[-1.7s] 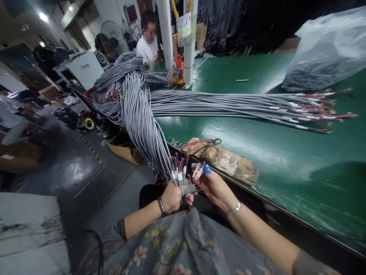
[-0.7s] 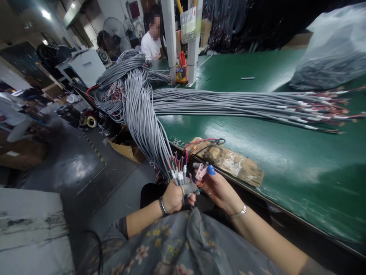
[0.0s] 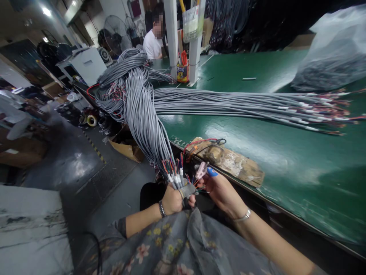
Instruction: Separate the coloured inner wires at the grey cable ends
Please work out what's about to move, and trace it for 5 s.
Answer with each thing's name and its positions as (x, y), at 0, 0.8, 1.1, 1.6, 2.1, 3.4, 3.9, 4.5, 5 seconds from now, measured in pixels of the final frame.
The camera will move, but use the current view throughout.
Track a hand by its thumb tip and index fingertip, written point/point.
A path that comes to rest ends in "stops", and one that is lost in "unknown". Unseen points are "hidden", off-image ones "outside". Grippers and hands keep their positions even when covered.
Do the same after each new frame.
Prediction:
bunch of grey cables with coloured wire ends: (178, 180) (180, 178) (176, 182) (178, 178) (178, 179) (176, 180) (180, 190) (177, 181) (177, 183)
left hand: (196, 185)/(192, 191) (199, 182)/(193, 190) (195, 186)/(191, 193) (198, 180)/(193, 188) (197, 181)/(192, 190) (194, 182)/(190, 192) (200, 194)/(192, 205) (196, 186)/(189, 190) (197, 189)/(190, 198)
right hand: (207, 167)/(199, 172) (207, 165)/(197, 168) (210, 165)/(199, 170) (207, 167)/(197, 172) (209, 165)/(197, 170) (211, 166)/(197, 173) (196, 187)/(199, 192) (201, 190)/(197, 186) (186, 181)/(191, 188)

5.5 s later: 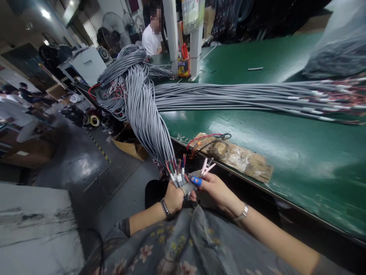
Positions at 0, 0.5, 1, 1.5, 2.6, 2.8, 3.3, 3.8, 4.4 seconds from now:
bunch of grey cables with coloured wire ends: (178, 178) (176, 177) (176, 177) (179, 174) (177, 177) (179, 173) (182, 172) (181, 170) (185, 166)
left hand: (197, 181)/(192, 188) (194, 180)/(190, 186) (195, 180)/(191, 186) (201, 177)/(195, 181) (193, 181)/(191, 185) (196, 180)/(194, 185) (199, 179)/(194, 184) (195, 180)/(193, 186) (197, 177)/(195, 183)
right hand: (191, 178)/(193, 182) (201, 173)/(200, 176) (196, 177)/(202, 183) (214, 160)/(202, 166) (209, 164)/(203, 166) (212, 162)/(204, 167) (214, 161)/(203, 165) (212, 162)/(203, 167) (214, 161)/(197, 163)

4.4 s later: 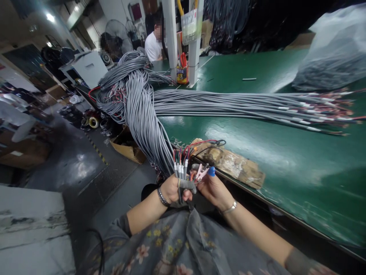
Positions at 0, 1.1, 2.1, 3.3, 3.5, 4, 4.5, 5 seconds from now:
bunch of grey cables with coloured wire ends: (181, 171) (182, 169) (177, 176) (149, 188) (166, 189) (166, 179) (167, 181) (181, 191)
left hand: (193, 182)/(191, 188) (193, 183)/(191, 189) (188, 191)/(185, 196) (163, 187)/(172, 189) (183, 191)/(186, 183) (182, 180)/(181, 184) (183, 182)/(183, 187) (203, 201)/(194, 203)
right hand: (209, 167)/(193, 168) (209, 168)/(200, 178) (211, 170)/(201, 175) (195, 205)/(194, 204) (186, 202)/(185, 203) (182, 196)/(183, 199) (183, 195)/(184, 194) (190, 192)/(193, 194)

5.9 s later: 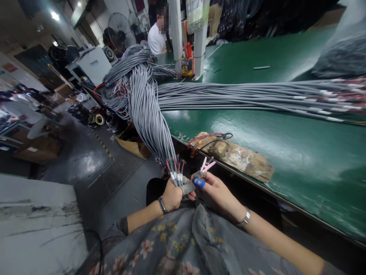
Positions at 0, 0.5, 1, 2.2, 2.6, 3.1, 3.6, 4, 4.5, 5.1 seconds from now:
bunch of grey cables with coloured wire ends: (177, 179) (182, 182) (177, 179) (177, 175) (183, 177) (182, 180) (180, 173) (183, 169) (182, 170) (183, 172)
left hand: (198, 182)/(192, 188) (204, 189)/(195, 193) (197, 181)/(192, 188) (198, 181)/(190, 185) (205, 185)/(196, 190) (202, 183)/(194, 189) (201, 183)/(194, 186) (204, 180)/(197, 182) stops
right hand: (194, 180)/(193, 180) (193, 179)/(197, 183) (194, 177)/(195, 183) (214, 164)/(204, 171) (205, 180)/(200, 181) (197, 179)/(199, 183) (217, 163)/(204, 168) (215, 157)/(199, 164) (215, 159)/(200, 166) (216, 158)/(201, 163)

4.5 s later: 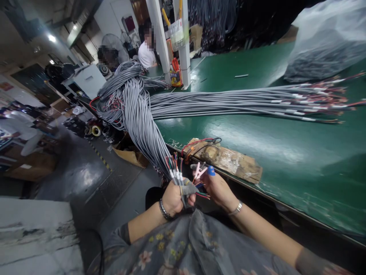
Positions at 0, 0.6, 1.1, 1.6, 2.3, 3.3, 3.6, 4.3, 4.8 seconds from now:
bunch of grey cables with coloured wire ends: (177, 178) (178, 180) (176, 181) (178, 181) (175, 181) (174, 184) (175, 185) (173, 183) (173, 183)
left hand: (197, 186)/(192, 189) (198, 188)/(192, 192) (195, 185)/(191, 190) (198, 184)/(193, 192) (196, 185)/(191, 190) (195, 187)/(191, 192) (196, 187)/(191, 193) (193, 183)/(188, 189) (191, 182)/(187, 188)
right hand: (207, 165)/(194, 173) (208, 164)/(195, 169) (203, 166)/(196, 173) (204, 163)/(194, 168) (205, 166)/(197, 171) (203, 167)/(195, 172) (197, 181)/(198, 187) (206, 163)/(195, 171) (208, 167)/(196, 176)

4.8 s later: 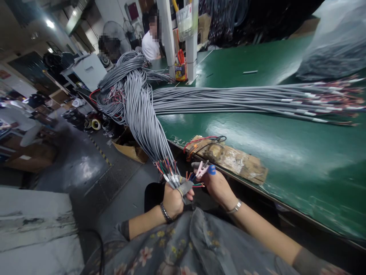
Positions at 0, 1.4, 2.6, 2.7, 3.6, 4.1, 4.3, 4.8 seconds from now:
right hand: (212, 166)/(198, 174) (210, 164)/(201, 170) (191, 184)/(195, 187) (191, 184)/(194, 187) (208, 162)/(194, 167) (207, 163)/(196, 168) (205, 164)/(199, 172) (208, 166)/(199, 175)

